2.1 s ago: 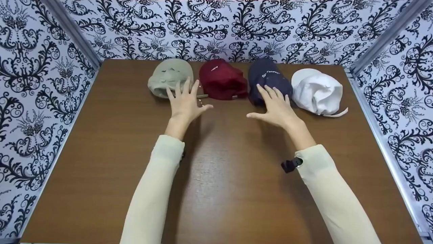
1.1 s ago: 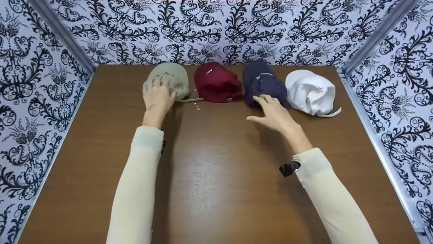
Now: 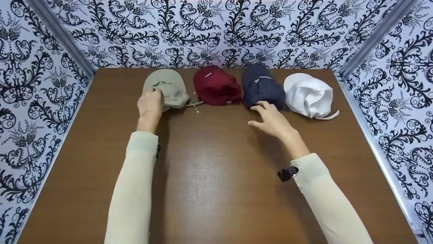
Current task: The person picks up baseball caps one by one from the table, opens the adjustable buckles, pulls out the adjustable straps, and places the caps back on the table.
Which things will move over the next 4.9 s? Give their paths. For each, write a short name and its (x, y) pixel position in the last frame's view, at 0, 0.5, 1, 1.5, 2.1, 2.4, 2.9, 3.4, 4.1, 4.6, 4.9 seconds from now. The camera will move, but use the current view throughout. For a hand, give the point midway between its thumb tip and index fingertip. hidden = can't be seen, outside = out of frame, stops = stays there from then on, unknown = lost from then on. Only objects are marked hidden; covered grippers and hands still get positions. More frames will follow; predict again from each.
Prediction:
khaki baseball cap: (166, 89) (168, 96) (173, 100) (175, 103) (181, 107) (188, 110) (202, 111) (207, 112) (204, 108) (207, 112) (207, 114)
left hand: (159, 97) (162, 94) (167, 91) (167, 91) (175, 90) (182, 92) (195, 93) (201, 92) (215, 127) (218, 130) (217, 131)
right hand: (251, 117) (251, 119) (251, 119) (250, 121) (240, 128) (230, 131) (223, 127) (225, 130) (223, 129) (224, 133) (225, 134)

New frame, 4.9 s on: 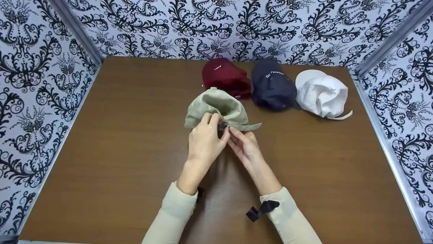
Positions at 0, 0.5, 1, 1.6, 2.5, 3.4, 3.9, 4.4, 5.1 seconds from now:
khaki baseball cap: (216, 108) (219, 111) (222, 113) (227, 116) (229, 114) (230, 114) (232, 116) stops
left hand: (226, 126) (225, 127) (224, 127) (224, 129) (224, 128) (229, 134) (227, 134) (229, 136) (241, 132)

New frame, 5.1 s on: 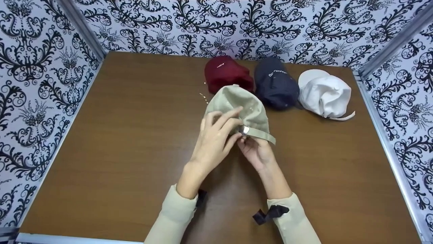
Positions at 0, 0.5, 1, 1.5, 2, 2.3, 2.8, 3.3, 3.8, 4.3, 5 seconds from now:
khaki baseball cap: (237, 114) (234, 116) (237, 127) (235, 133) (238, 134) (241, 133) (242, 132) (241, 124) (244, 128) (240, 131) (236, 125)
left hand: (243, 130) (240, 126) (241, 127) (237, 130) (232, 132) (230, 133) (232, 133) (236, 132) (235, 135) (237, 133) (239, 147)

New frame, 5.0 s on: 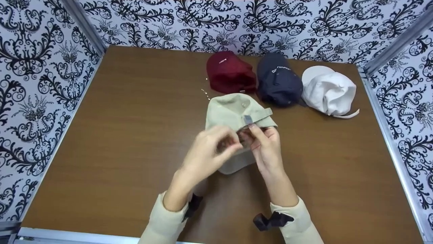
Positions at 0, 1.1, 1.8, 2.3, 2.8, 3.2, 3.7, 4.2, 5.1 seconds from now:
khaki baseball cap: (238, 123) (236, 116) (235, 120) (234, 120) (231, 118) (224, 120) (222, 120) (219, 120) (224, 122)
left hand: (241, 146) (230, 126) (233, 128) (236, 127) (233, 128) (231, 130) (228, 133) (232, 134) (228, 139)
right hand: (252, 126) (253, 127) (248, 130) (243, 130) (246, 127) (249, 126) (251, 122) (249, 116) (260, 107)

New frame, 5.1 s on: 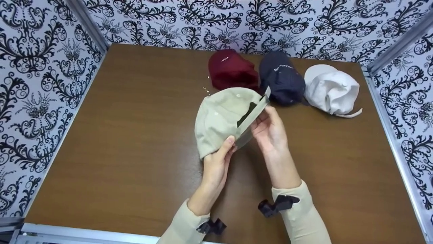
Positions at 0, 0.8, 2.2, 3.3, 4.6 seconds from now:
khaki baseball cap: (226, 120) (228, 121) (207, 117) (209, 129) (195, 129)
right hand: (262, 106) (280, 102) (251, 129) (249, 127) (243, 149)

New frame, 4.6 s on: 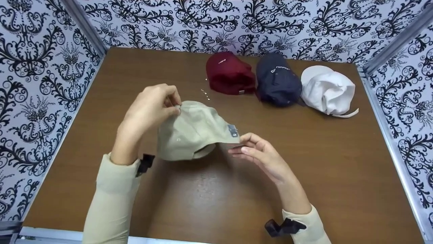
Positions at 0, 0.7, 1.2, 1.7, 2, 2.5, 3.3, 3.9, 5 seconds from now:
khaki baseball cap: (193, 130) (181, 107) (179, 94) (175, 76) stops
dark red baseball cap: (230, 74) (230, 74) (230, 74) (230, 74) (230, 74) (230, 74) (231, 73) (230, 73) (229, 92)
left hand: (180, 110) (176, 99) (172, 78) (172, 74) (185, 74) (228, 76) (239, 78) (235, 80) (228, 80)
right hand: (241, 150) (237, 159) (238, 159) (241, 158) (242, 158) (243, 159) (246, 159) stops

